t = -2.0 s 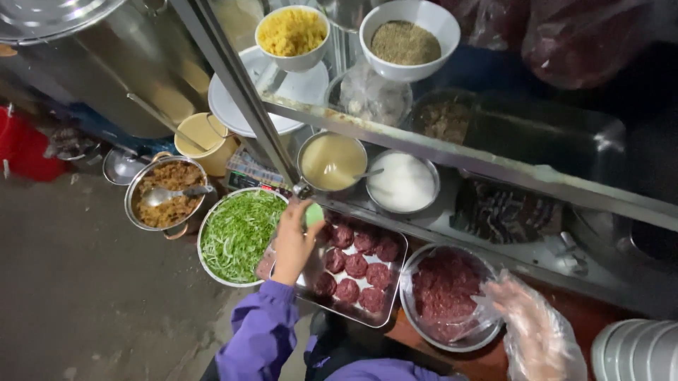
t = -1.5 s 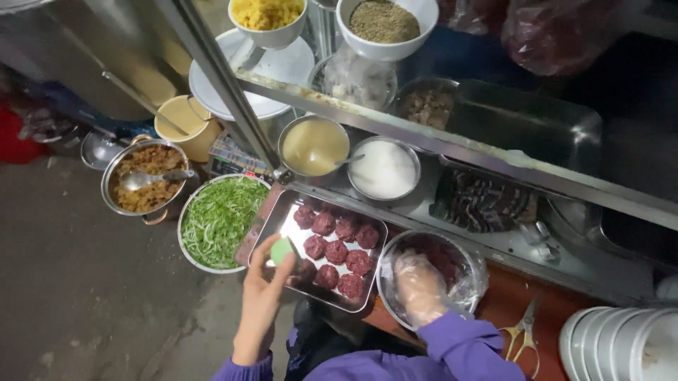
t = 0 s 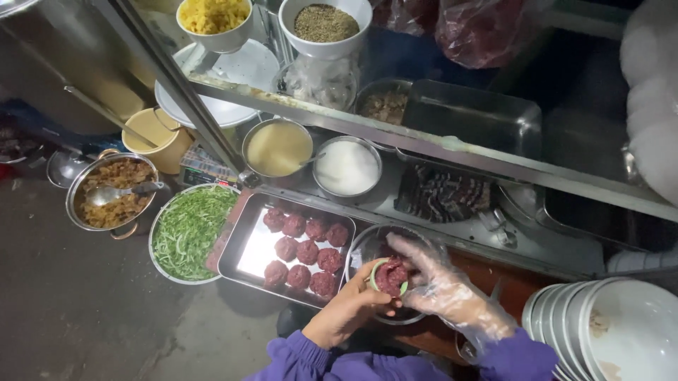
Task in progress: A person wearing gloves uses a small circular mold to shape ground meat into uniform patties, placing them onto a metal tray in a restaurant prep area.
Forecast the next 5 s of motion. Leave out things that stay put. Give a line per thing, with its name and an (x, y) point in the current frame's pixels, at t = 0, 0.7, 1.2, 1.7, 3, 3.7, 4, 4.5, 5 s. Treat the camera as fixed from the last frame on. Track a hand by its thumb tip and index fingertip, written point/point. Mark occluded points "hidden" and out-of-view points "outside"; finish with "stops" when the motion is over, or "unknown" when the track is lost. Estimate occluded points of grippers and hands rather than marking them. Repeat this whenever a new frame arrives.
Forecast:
small green cup mold: (389, 278) (377, 283) (374, 278) (376, 281) (376, 276) (251, 244) (260, 236) (232, 230) (270, 271)
ground meat patty: (391, 276) (378, 282) (374, 276) (375, 278) (376, 274) (261, 247) (264, 244) stops
left hand: (391, 298)/(393, 262) (384, 277)/(388, 269) (371, 276)/(378, 264) (368, 272)/(379, 264) (361, 268)/(378, 256) (259, 244)/(271, 233) (270, 238)/(257, 227) (246, 232)/(232, 217) (281, 276)/(277, 256)
right hand: (408, 299)/(390, 241) (395, 279)/(392, 269) (395, 278)/(389, 257) (391, 274)/(384, 270) (390, 292)/(381, 252) outside/(383, 350) outside/(447, 347) (442, 256)/(435, 252) (372, 244)/(362, 270)

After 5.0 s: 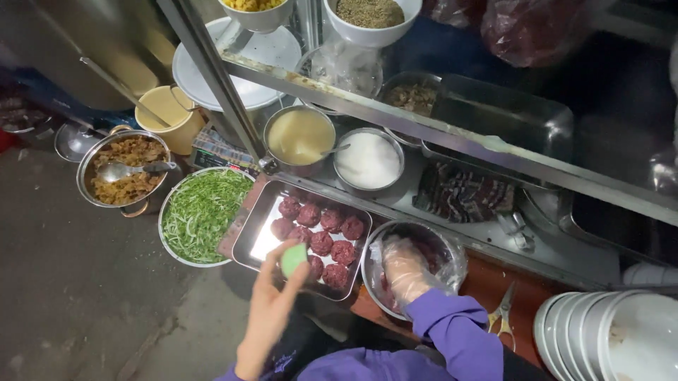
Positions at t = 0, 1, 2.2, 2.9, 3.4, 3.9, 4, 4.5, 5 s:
small green cup mold: (293, 259) (405, 273) (399, 277) (378, 278) (382, 276) (384, 276) (388, 276) (390, 283) (375, 272)
ground meat patty: hidden (412, 269) (399, 277) (378, 279) (382, 275) (384, 275) (388, 274) (393, 283) (377, 273)
left hand: (306, 265)/(300, 245) (397, 251)/(408, 249) (392, 259)/(406, 259) (372, 261)/(386, 265) (398, 287)/(395, 265) (389, 286)/(392, 259) (388, 287)/(393, 260) (389, 274)/(399, 262) (377, 259)/(381, 253)
right hand: (392, 239)/(381, 264) (423, 278)/(407, 254) (422, 269)/(414, 248) (393, 258)/(384, 276) (385, 262)/(389, 278) (417, 260)/(413, 251) (408, 272)/(401, 268) (405, 272)/(394, 263) (423, 261)/(411, 263)

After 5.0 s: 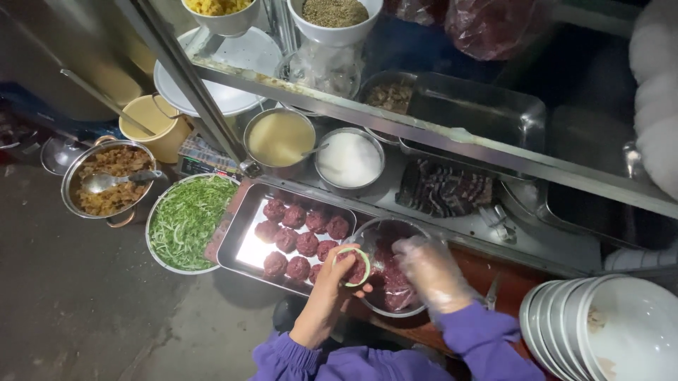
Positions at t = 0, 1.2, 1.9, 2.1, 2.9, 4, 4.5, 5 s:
small green cup mold: (353, 267) (354, 265) (363, 262) (366, 263) (367, 268) (333, 255) (332, 261) (337, 267)
ground meat patty: (355, 268) (354, 264) (363, 262) (366, 263) (367, 267) (333, 255) (332, 260) (337, 267)
left hand: (354, 253)/(359, 249) (362, 272)/(361, 245) (358, 263)/(367, 243) (358, 262)/(369, 242) (355, 256)/(374, 250) (326, 250)/(338, 235) (323, 257)/(335, 239) (330, 262)/(341, 245)
right hand: (402, 255)/(391, 257) (396, 239)/(395, 254) (413, 248)/(417, 242) (419, 246)/(413, 241) (384, 254)/(375, 245) (382, 252)/(376, 250) (378, 253)/(378, 253) (376, 254)/(376, 253)

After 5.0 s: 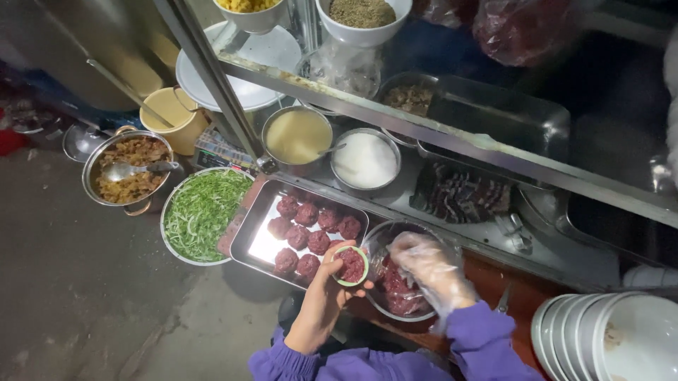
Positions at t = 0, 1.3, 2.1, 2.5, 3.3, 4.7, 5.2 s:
small green cup mold: (351, 266) (392, 271) (399, 277) (397, 275) hidden (262, 239) (268, 246)
ground meat patty: (351, 266) (391, 270) (401, 275) (397, 274) hidden (272, 247) (272, 248)
left hand: (344, 260)/(355, 244) (380, 253)/(398, 250) (378, 262)/(403, 248) (378, 264)/(403, 248) (386, 314)/(399, 267) (259, 248)/(253, 208) (289, 259)/(267, 220)
right hand: (389, 255)/(389, 254) (430, 263)/(429, 261) (402, 276)/(400, 261) (415, 267)/(406, 260) (380, 280)/(372, 264) (414, 258)/(401, 244) (393, 252)/(385, 250)

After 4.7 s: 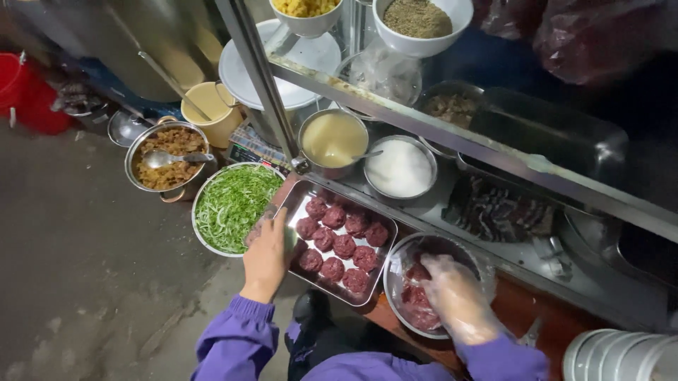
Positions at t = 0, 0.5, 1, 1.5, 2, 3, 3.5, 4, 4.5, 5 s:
small green cup mold: (289, 239) (298, 250) (437, 304) (418, 289) (397, 291) (422, 288) (431, 289) stops
ground meat patty: hidden hidden (472, 277) (422, 287) (398, 290) (425, 288) (436, 283) (430, 283) (432, 294) (428, 288)
left hand: (285, 248)/(283, 208) (318, 266)/(298, 223) (430, 308)/(438, 288) (412, 301)/(424, 272) (408, 299)/(407, 281) (428, 312)/(425, 270) (438, 288)/(438, 273) (422, 303)/(431, 266) (428, 294)/(432, 271) (416, 286)/(437, 271)
right hand: (441, 274)/(429, 258) (420, 266)/(411, 262) (467, 283)/(472, 269) (433, 293)/(424, 285) (429, 252)/(429, 261) (482, 290)/(480, 282) (450, 289)/(443, 266) (447, 283)/(443, 261) (440, 292)/(431, 282) (453, 290)/(440, 272)

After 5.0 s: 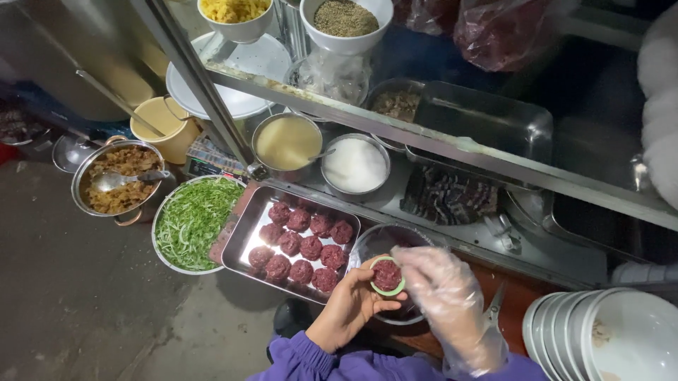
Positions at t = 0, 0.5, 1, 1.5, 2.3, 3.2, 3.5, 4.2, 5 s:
small green cup mold: (387, 276) (385, 273) (337, 270) (290, 268) (183, 225) hidden hidden (332, 260) (386, 275)
ground meat patty: (387, 275) (385, 272) (337, 269) (288, 266) (182, 221) hidden hidden (267, 211) (267, 211)
left hand: (374, 274)/(394, 258) (370, 267)/(392, 262) (359, 272)/(368, 282) (276, 260)/(302, 256) (173, 213)/(191, 212) (265, 214)/(272, 197) (252, 205)/(265, 192) (322, 251)/(333, 238) (382, 260)/(390, 252)
right hand: (404, 271)/(392, 256) (411, 293)/(395, 251) (359, 315)/(352, 273) (325, 249)/(307, 224) (222, 238)/(239, 199) (325, 261)/(352, 231) (406, 263)/(408, 251) (419, 254)/(404, 248) (402, 273)/(382, 249)

